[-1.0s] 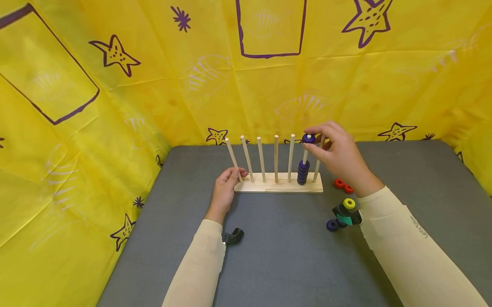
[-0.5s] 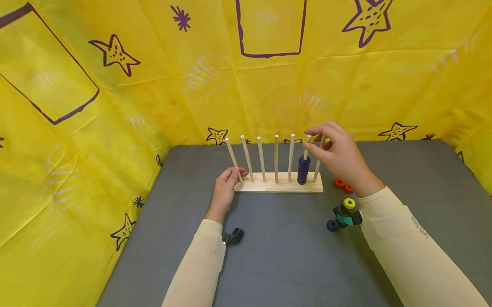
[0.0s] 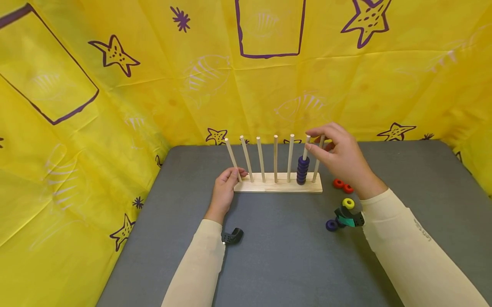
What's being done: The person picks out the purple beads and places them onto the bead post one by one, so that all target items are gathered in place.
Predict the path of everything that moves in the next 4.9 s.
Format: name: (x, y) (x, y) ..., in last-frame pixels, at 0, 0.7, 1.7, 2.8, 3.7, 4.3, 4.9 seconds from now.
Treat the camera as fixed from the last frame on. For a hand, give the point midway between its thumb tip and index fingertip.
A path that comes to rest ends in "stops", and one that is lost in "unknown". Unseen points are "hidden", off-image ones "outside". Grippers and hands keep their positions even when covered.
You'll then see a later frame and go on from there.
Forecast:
right hand: (305, 140) (312, 141) (328, 152) (341, 179) (348, 199) (342, 211) (337, 218)

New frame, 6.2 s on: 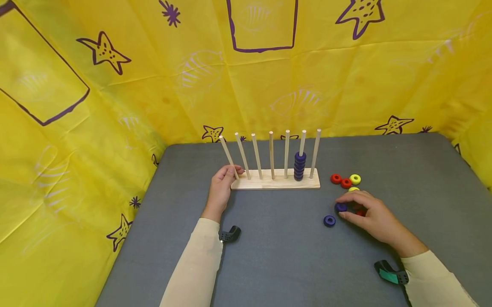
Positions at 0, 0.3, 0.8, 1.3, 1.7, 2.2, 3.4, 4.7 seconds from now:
purple bead: (341, 207) (342, 204) (347, 199) (347, 196) (343, 195) (340, 189) (330, 173) (308, 139)
right hand: (337, 210) (339, 206) (344, 202) (343, 198) (340, 198) (336, 193) (326, 177) (303, 142)

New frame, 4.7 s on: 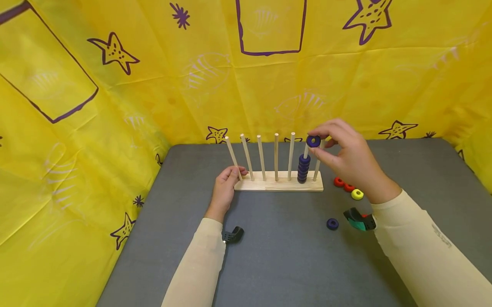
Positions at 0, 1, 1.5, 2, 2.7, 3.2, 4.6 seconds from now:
purple bead: (314, 141) (310, 135) (310, 133) (310, 133) (306, 152) stops
right hand: (309, 144) (306, 137) (307, 135) (306, 133) (304, 137) (306, 134) (335, 148)

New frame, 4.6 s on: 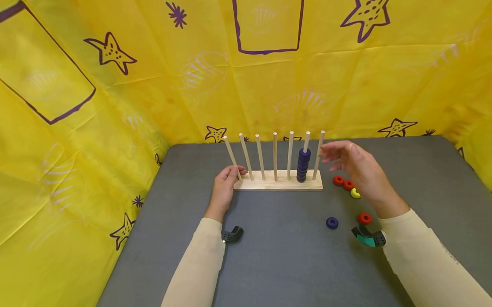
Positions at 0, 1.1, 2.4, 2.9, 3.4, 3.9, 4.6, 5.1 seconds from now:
purple bead: (332, 223) (332, 223) (332, 223) (332, 218) (332, 214) (333, 209) (333, 199) (331, 191)
right hand: (333, 147) (339, 185) (326, 217) (327, 219) (328, 217) (329, 211) (330, 201) (328, 194)

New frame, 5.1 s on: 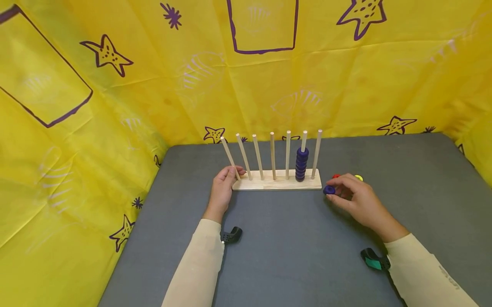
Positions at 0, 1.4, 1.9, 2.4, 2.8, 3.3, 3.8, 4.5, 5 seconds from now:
purple bead: (329, 190) (326, 161) (322, 153) (314, 145) (310, 140) (308, 134) (306, 132) stops
right hand: (326, 193) (322, 166) (318, 157) (311, 147) (307, 143) (305, 137) (302, 134) stops

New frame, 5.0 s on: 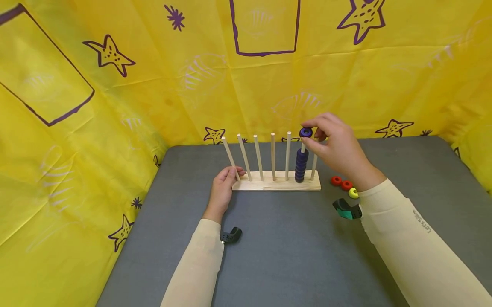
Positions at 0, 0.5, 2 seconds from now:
purple bead: (305, 132) (306, 133) (303, 147)

